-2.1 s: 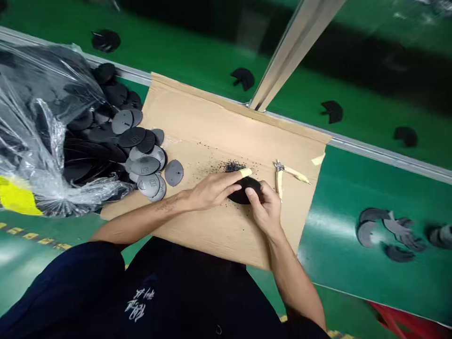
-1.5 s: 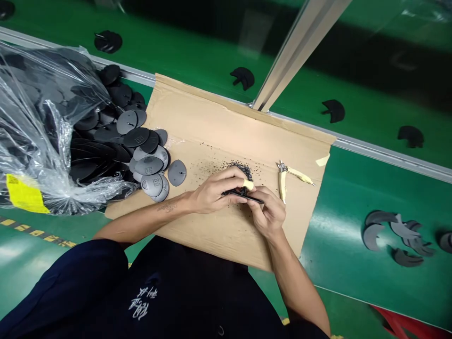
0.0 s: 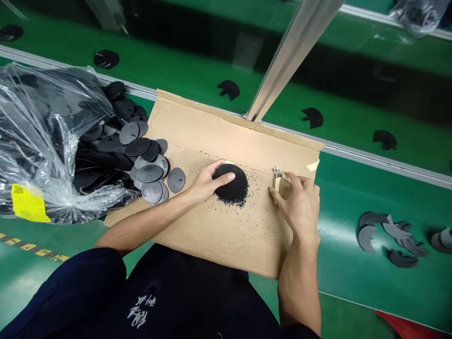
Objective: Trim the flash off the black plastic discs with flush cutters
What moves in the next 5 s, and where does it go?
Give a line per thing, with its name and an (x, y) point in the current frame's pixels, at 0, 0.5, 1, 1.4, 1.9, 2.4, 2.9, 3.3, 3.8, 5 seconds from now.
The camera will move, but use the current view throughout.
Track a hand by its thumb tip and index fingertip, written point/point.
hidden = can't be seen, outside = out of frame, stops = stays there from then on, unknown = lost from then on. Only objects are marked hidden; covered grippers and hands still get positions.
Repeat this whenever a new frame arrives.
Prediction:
yellow-handled flush cutters: (281, 181) (262, 200) (262, 200) (262, 199) (261, 200) (262, 197) (264, 197) (252, 206) (270, 199) (262, 201)
stack of black plastic discs: (230, 182) (232, 189) (232, 191) (232, 191) (232, 191) (231, 191) (232, 189) (238, 194) (235, 192) (238, 196)
left hand: (236, 173)/(233, 170) (241, 196)/(242, 184) (243, 199)/(245, 188) (243, 199)/(245, 190) (244, 199)/(246, 190) (244, 200)/(248, 184) (243, 191)/(243, 180) (241, 193)/(245, 189) (241, 193)/(248, 184) (241, 198)/(250, 188)
right hand: (269, 186)/(282, 172) (251, 200)/(250, 186) (252, 202)/(252, 187) (252, 203)/(251, 187) (254, 201)/(252, 188) (254, 197)/(252, 184) (252, 197)/(255, 185) (247, 201)/(244, 195) (260, 196)/(259, 183) (256, 196)/(254, 184)

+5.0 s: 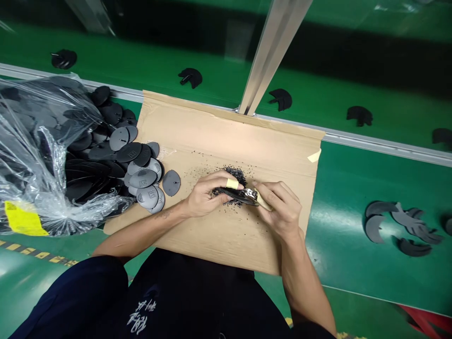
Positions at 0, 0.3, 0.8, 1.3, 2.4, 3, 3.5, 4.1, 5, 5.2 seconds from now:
yellow-handled flush cutters: (259, 199) (259, 199) (261, 200) (262, 189) (278, 183) stops
stack of black plastic discs: (233, 195) (233, 195) (234, 195) (234, 184) (236, 171) (246, 179) (234, 190) (230, 185) (233, 189) (235, 187)
left hand: (236, 197)/(245, 186) (237, 198)/(245, 187) (237, 199)/(246, 187) (237, 187)/(236, 180) (220, 167)/(231, 183) (220, 197)/(236, 183) (234, 197)/(228, 193) (224, 188)/(225, 186) (222, 189)/(227, 192) (224, 190)/(223, 189)
right hand: (253, 193)/(249, 181) (253, 192)/(248, 182) (255, 194)/(248, 183) (258, 187)/(254, 176) (243, 192)/(247, 197) (245, 194)/(245, 194) (236, 199)/(238, 188) (243, 204)/(239, 209) (246, 200)/(241, 205) (248, 199)/(244, 205)

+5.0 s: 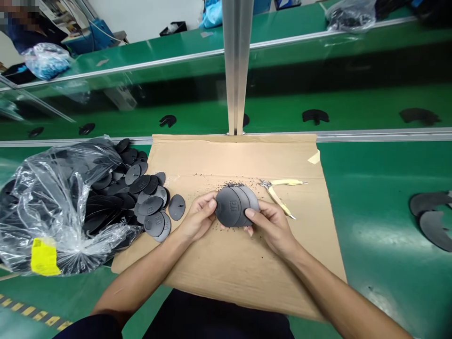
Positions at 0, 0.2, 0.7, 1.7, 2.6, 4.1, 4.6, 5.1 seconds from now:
stack of black plastic discs: (237, 206) (238, 204) (238, 203) (239, 204) (225, 215) (177, 124) stops
stack of black plastic discs: (167, 121) (167, 121) (167, 121) (167, 121) (167, 121) (155, 122) (236, 217) (252, 220)
left hand: (217, 199)/(226, 205) (220, 200)/(221, 203) (219, 203)/(222, 200) (226, 206)/(228, 202) (229, 211)/(228, 210) (165, 113)/(161, 111) (224, 193)/(226, 198) (176, 201)/(178, 203)
right hand: (244, 208)/(242, 217) (245, 206)/(246, 217) (245, 210)/(244, 219) (242, 211)/(245, 220) (236, 214)/(232, 211) (247, 209)/(236, 204) (233, 216)/(237, 188) (242, 207)/(239, 206)

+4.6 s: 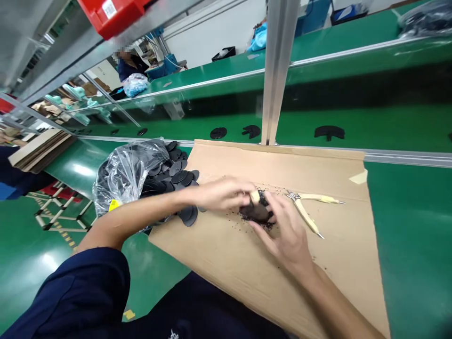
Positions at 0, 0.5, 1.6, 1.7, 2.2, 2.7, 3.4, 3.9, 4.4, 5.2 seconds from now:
stack of black plastic discs: (257, 210) (276, 221) (248, 202) (246, 202) (246, 202) (245, 203) (246, 203) (236, 203) (229, 202) (229, 203)
left hand: (249, 194)/(251, 199) (205, 198)/(206, 200) (250, 210)/(248, 204) (250, 210)/(248, 204) (251, 211)/(253, 200) (250, 212)/(252, 201) (250, 214)/(253, 199) (252, 222)/(256, 210) (251, 227)/(255, 217) (250, 226)/(255, 215)
right hand: (255, 218)/(262, 191) (264, 209)/(262, 210) (257, 210)/(264, 216) (257, 211)/(264, 216) (256, 213)/(260, 216) (255, 215)/(261, 219) (256, 214)/(260, 218) (253, 222)/(251, 220) (254, 224)/(245, 217) (253, 227)/(243, 219)

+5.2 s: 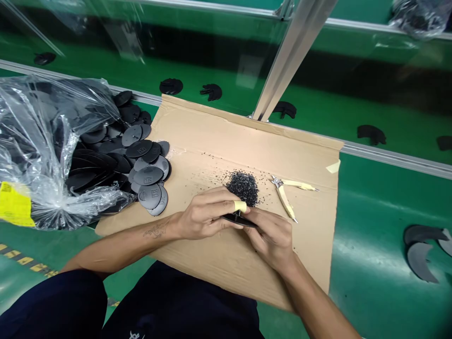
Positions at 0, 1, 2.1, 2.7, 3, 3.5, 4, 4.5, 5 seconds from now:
yellow-handled flush cutters: (287, 189) (287, 189) (269, 212) (266, 220) (265, 219) (268, 215) (266, 233) (287, 233) (273, 218)
stack of black plastic discs: (239, 219) (239, 206) (235, 206) (234, 213) (235, 212) (238, 213) (242, 216) (247, 212) (248, 216)
left hand: (244, 224)/(250, 212) (240, 212)/(245, 199) (242, 214)/(245, 201) (243, 218)/(247, 207) (244, 220)/(247, 207) (245, 216)/(250, 206) (241, 217)/(242, 212) (230, 202)/(249, 200) (233, 208)/(254, 204)
right hand: (242, 219)/(233, 212) (253, 213)/(256, 194) (261, 215)/(260, 200) (256, 220)/(259, 205) (257, 218)/(259, 207) (258, 213)/(261, 200) (261, 220)/(260, 218) (269, 220)/(270, 212) (266, 212)/(263, 202)

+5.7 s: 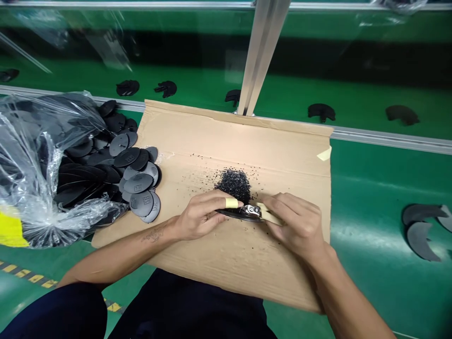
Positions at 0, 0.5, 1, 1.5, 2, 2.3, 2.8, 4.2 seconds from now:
yellow-handled flush cutters: (263, 213) (261, 206) (281, 184) (286, 181) stops
stack of black plastic discs: (238, 214) (240, 210) (233, 193) (252, 208) (210, 86) (185, 78) (175, 84) (175, 84)
stack of black plastic discs: (166, 89) (166, 89) (166, 89) (166, 89) (166, 89) (163, 87) (158, 85) (237, 203)
left hand: (231, 213)/(244, 203) (230, 211)/(241, 200) (230, 190)/(230, 190) (250, 207)/(247, 202) (208, 92)/(212, 96) (181, 82)/(181, 85) (159, 79)/(156, 75) (218, 203)/(210, 197)
right hand: (260, 204)/(255, 201) (263, 197)/(259, 193) (268, 187)/(275, 171) (262, 205)/(253, 206) (276, 191)/(266, 187) (281, 190)/(270, 187) (281, 189)/(271, 188) (250, 201)/(249, 198)

